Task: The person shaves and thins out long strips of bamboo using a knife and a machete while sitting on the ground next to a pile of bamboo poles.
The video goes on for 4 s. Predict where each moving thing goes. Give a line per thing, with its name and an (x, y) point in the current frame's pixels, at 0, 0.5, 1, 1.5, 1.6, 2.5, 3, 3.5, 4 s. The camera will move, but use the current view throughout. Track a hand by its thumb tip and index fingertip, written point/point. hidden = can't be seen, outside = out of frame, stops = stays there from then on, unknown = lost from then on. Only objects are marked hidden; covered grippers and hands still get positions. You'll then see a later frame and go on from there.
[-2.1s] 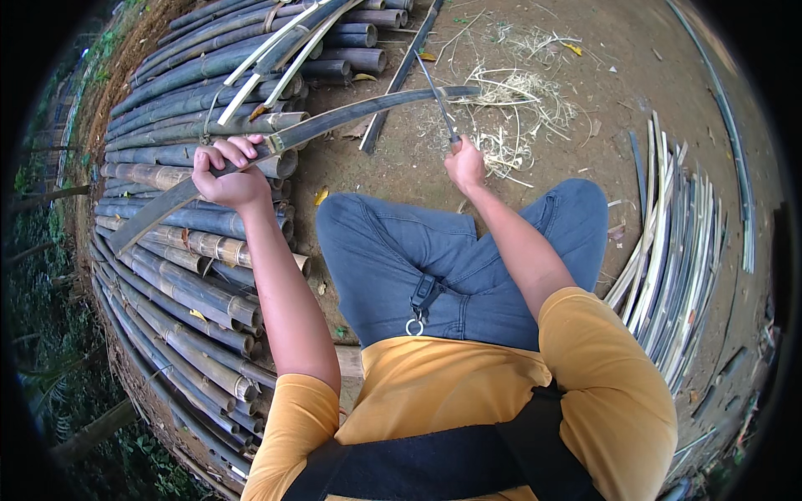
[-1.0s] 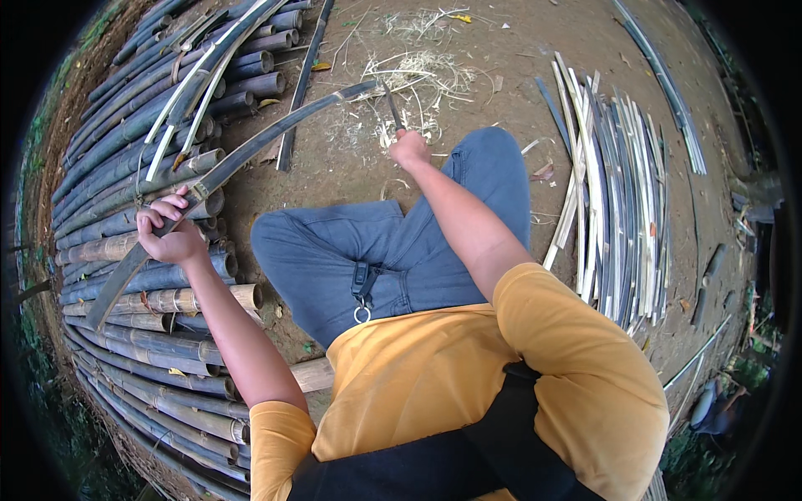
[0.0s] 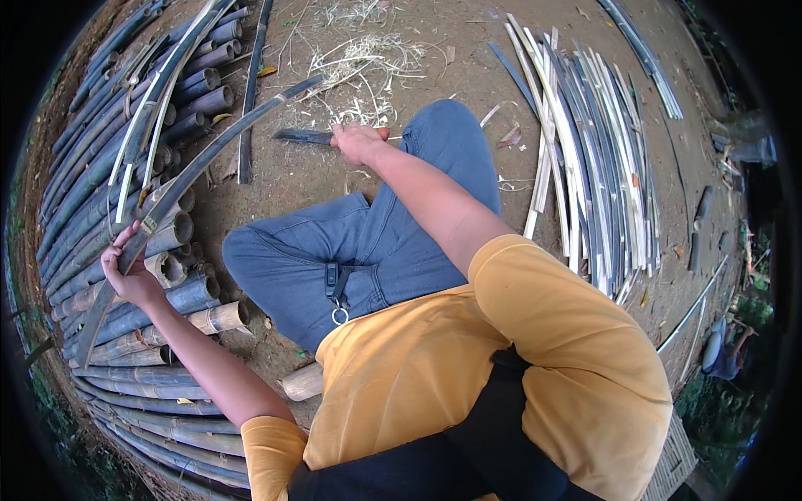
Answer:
wide dark bamboo strip: (178, 189) (170, 216) (171, 217) (169, 210) (178, 207) (516, 6) (569, 117) (554, 149) (550, 126)
machete with reddish wooden handle: (326, 138) (343, 137) (330, 143) (339, 145) stops
left hand: (111, 257)/(120, 251) (143, 244)/(136, 242) (148, 239)/(138, 239) (145, 224)/(141, 222) (150, 227)/(146, 223) (254, 231)/(249, 220) (280, 193)/(278, 185) (290, 183)/(289, 176) (281, 186)/(278, 178)
right hand: (347, 150)/(340, 135) (354, 139)/(359, 126) (352, 143)/(345, 129) (209, 175)/(210, 188) (202, 166)/(200, 176) outside (580, 176)/(590, 161) (560, 198)/(571, 185) (561, 163)/(570, 156)

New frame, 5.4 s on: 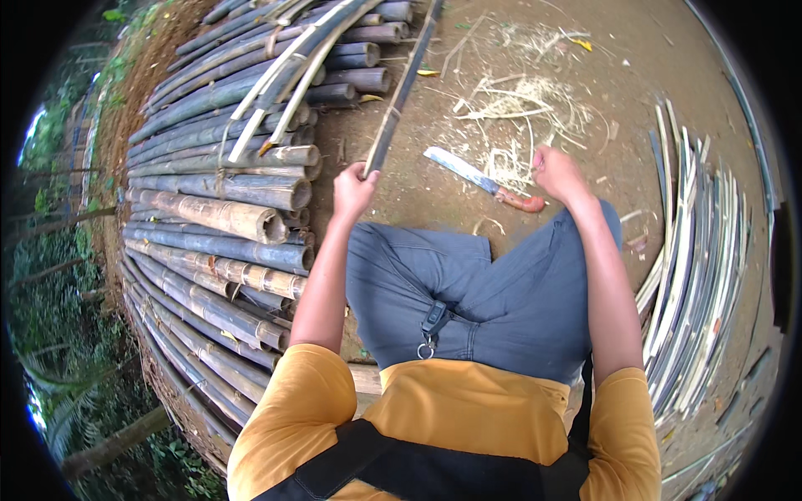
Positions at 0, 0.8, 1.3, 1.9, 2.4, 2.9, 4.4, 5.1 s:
machete with reddish wooden handle: (484, 183) (486, 166) (526, 128) (457, 140) (445, 174) (429, 190) (437, 169) (449, 145)
dark bamboo strip: (405, 85) (422, 110) (407, 129) (423, 148) (414, 151) (410, 159) (411, 152) (414, 152)
left hand: (380, 171)/(374, 166) (402, 208)/(406, 213) (407, 216)/(393, 219) (419, 240)/(406, 234) (395, 240)/(384, 228) (395, 238)/(388, 230) (397, 241)/(390, 232) (394, 247)/(388, 237)
right hand: (545, 177)/(545, 168) (506, 180)/(511, 174) (545, 153)/(556, 158) (503, 175)/(504, 168) (494, 194)/(495, 188) (480, 197)/(483, 193) (485, 165)/(490, 162) (493, 169)/(492, 164)

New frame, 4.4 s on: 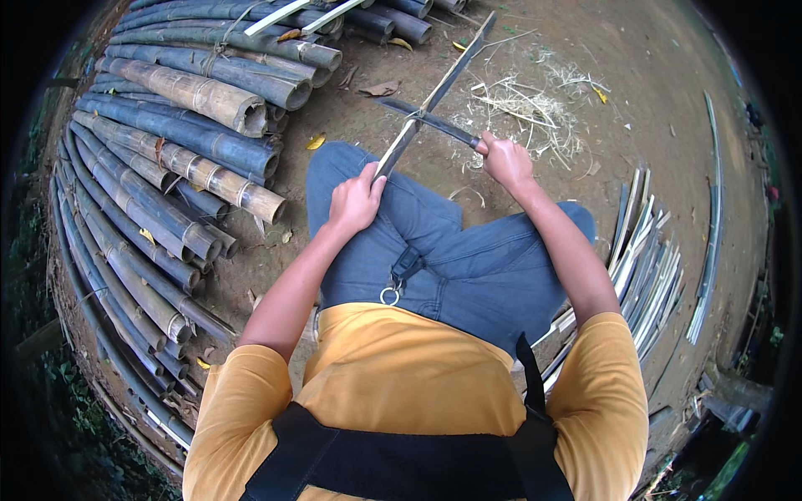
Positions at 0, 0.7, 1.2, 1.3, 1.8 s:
machete with reddish wooden handle: (442, 127) (464, 110) (477, 64) (475, 60) (444, 40)
dark bamboo strip: (434, 99) (441, 99) (435, 43) (437, 35) outside
left hand: (384, 178)/(377, 168) (383, 181)/(377, 170) (368, 47)/(346, 58) (333, 5)/(321, 35) outside
right hand: (488, 140)/(493, 140) (495, 147)/(495, 142) (494, 119)/(498, 118) (497, 118)/(500, 117) (469, 100)/(474, 99)

